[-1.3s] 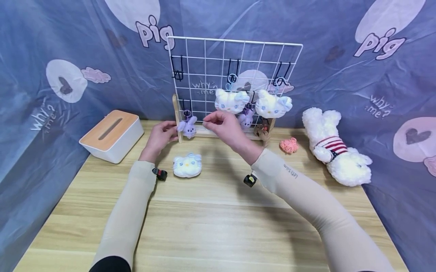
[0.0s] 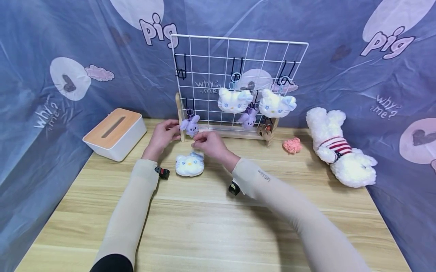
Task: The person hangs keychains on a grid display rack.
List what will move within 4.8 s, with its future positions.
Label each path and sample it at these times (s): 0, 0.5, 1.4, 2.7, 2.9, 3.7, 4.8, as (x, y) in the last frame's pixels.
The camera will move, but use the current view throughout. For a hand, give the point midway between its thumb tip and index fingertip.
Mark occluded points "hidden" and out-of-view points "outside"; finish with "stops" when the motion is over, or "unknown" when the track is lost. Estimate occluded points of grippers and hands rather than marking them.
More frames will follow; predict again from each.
right hand: (196, 143) (194, 150) (195, 157) (196, 156) (196, 157) (198, 159) (198, 155)

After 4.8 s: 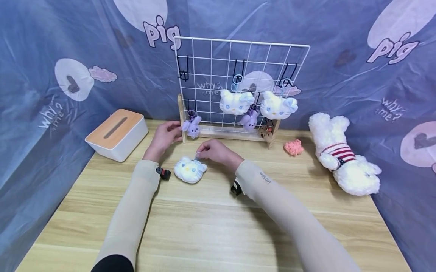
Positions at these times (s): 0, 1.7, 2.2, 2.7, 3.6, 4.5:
white and blue plush kitty keychain: (190, 172) (182, 144) (179, 134) (180, 119) (182, 104) (180, 104)
right hand: (199, 156) (181, 130) (178, 111) (180, 91) (184, 76) (181, 73)

